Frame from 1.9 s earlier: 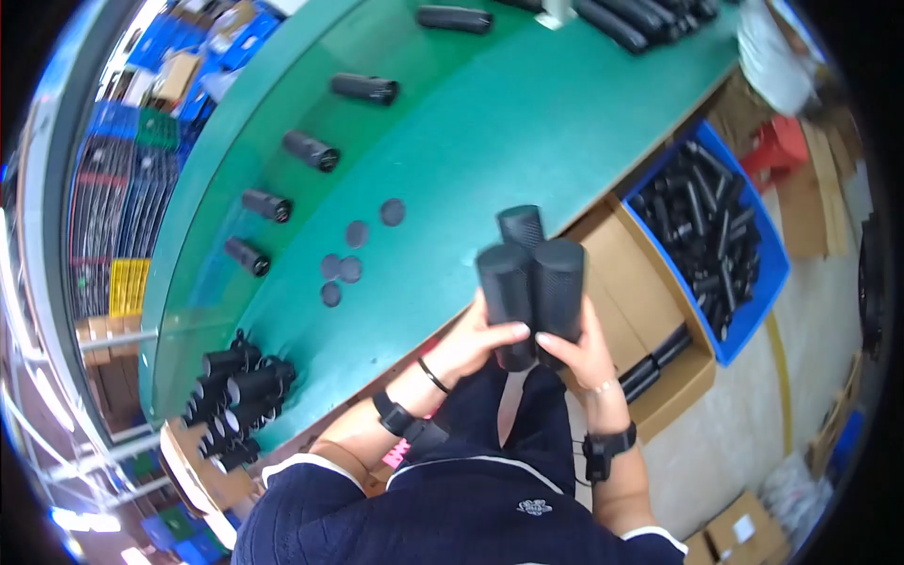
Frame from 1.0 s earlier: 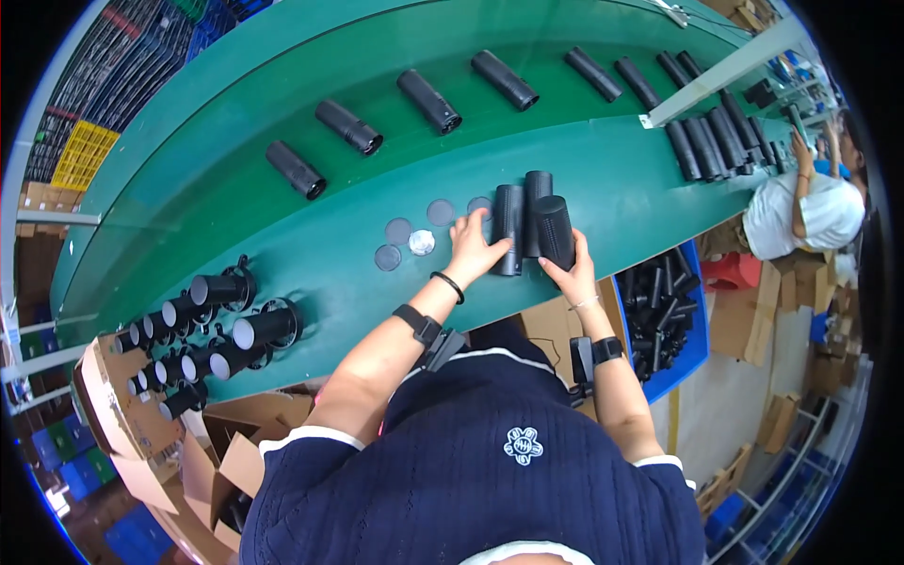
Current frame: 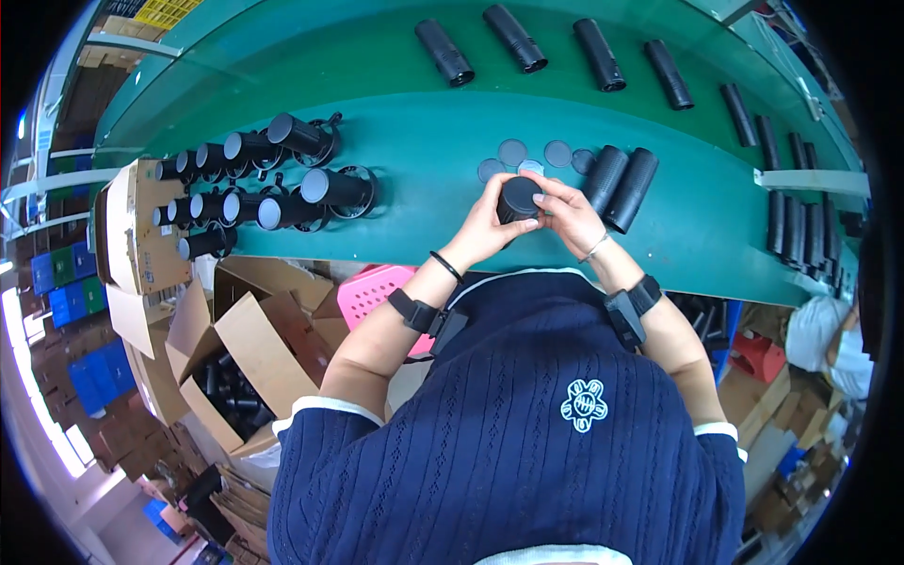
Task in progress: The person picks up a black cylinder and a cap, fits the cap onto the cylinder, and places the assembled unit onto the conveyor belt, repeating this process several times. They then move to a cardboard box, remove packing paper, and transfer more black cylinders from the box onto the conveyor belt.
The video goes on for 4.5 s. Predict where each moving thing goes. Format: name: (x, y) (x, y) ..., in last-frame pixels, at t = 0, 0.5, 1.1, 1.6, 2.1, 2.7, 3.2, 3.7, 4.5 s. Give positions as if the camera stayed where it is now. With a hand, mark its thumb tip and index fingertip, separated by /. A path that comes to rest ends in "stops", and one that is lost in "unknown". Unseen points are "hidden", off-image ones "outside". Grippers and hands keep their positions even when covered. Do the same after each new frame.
black cylinder with round end cap: (518, 201) (513, 203) (516, 206) (508, 206) (508, 238) (512, 236) (509, 230) (506, 236) (505, 215)
left hand: (538, 224)/(524, 179) (514, 196)/(515, 178) (529, 226)/(516, 183) (517, 231)/(510, 185) (514, 257)/(507, 214) (516, 249)/(515, 210) (516, 252)/(509, 207) (520, 256)/(507, 210) (520, 237)/(508, 193)
right hand: (537, 195)/(522, 173) (525, 197)/(511, 171) (516, 230)/(516, 180) (503, 227)/(511, 180) (512, 259)/(509, 212) (523, 243)/(514, 212) (505, 254)/(511, 201) (505, 263)/(508, 208) (523, 218)/(508, 188)

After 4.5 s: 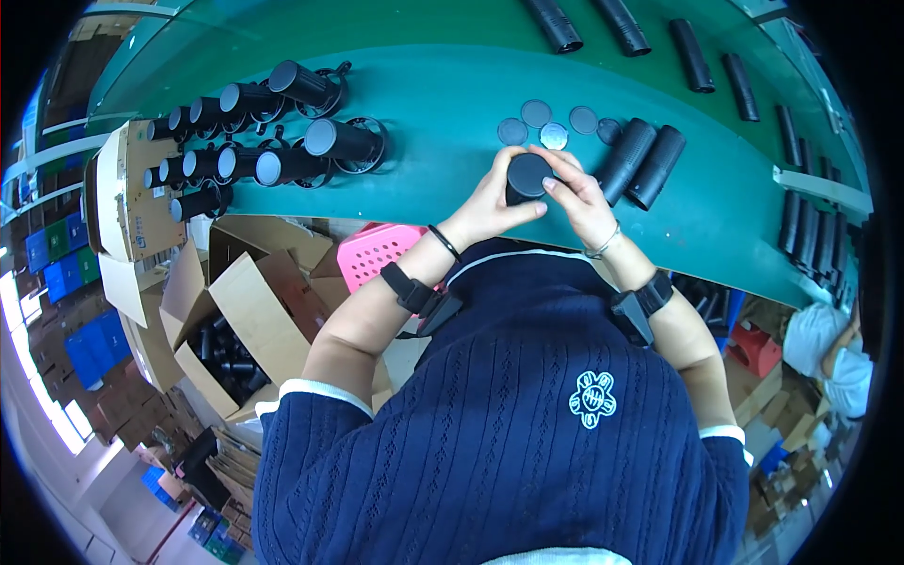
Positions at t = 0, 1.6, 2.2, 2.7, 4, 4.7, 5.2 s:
black cylinder with round end cap: (527, 179) (554, 119) (478, 74) (475, 68) (524, 146) (538, 161) (520, 166)
left hand: (542, 204)/(531, 157) (586, 152)/(568, 88) (501, 95)/(474, 51) (483, 79)/(470, 49) (540, 167)/(531, 123) (547, 185)/(532, 150) (534, 190)/(525, 149)
right hand: (547, 184)/(532, 151) (542, 162)/(544, 115) (507, 77)/(490, 55) (490, 73)/(477, 45) (531, 152)/(523, 96) (533, 187)/(531, 134) (551, 168)/(533, 135)

